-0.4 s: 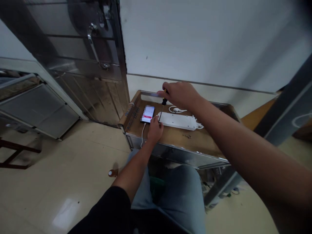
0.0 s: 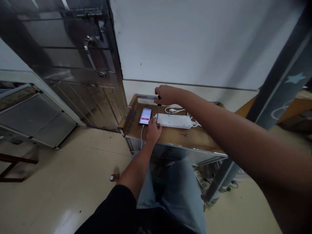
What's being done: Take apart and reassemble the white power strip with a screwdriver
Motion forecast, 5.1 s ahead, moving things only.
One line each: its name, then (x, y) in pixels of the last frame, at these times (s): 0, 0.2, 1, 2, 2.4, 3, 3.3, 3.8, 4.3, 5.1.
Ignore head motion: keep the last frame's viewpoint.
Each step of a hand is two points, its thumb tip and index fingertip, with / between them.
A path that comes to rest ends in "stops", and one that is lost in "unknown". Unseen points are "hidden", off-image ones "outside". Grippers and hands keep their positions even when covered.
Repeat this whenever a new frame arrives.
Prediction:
black and yellow screwdriver: (159, 104) (161, 104) (159, 103) (162, 103) (164, 102) (166, 103) (165, 103) (166, 104) (168, 103) (161, 103)
left hand: (159, 124)/(157, 117) (159, 124)/(157, 117) (159, 126)/(157, 117) (159, 126)/(156, 117) (159, 128)/(156, 118) (160, 126)/(157, 122) (159, 125)/(156, 121) (176, 136)/(173, 137) (161, 112)/(159, 107) (167, 102)/(163, 101)
right hand: (157, 101)/(157, 95) (158, 98)/(160, 96) (155, 99)/(156, 94) (162, 97)/(160, 91) (161, 95)/(159, 91) (161, 100)/(161, 94) (165, 100)/(160, 92) (162, 100)/(162, 91) (165, 100)/(163, 95) (161, 101)/(161, 94)

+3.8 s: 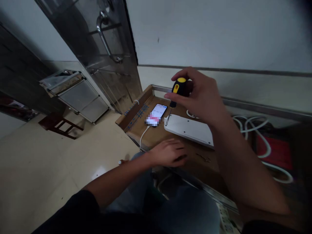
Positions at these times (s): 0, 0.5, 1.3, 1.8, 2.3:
black and yellow screwdriver: (173, 103) (173, 103) (167, 100) stops
left hand: (185, 154)/(179, 153) (164, 115)/(166, 107) (175, 101)/(172, 98) (177, 104)/(176, 100) (175, 103)/(172, 104)
right hand: (164, 97)/(172, 81) (164, 97)/(170, 89) (165, 97)/(171, 86) (163, 101)/(169, 74) (163, 101)/(166, 80)

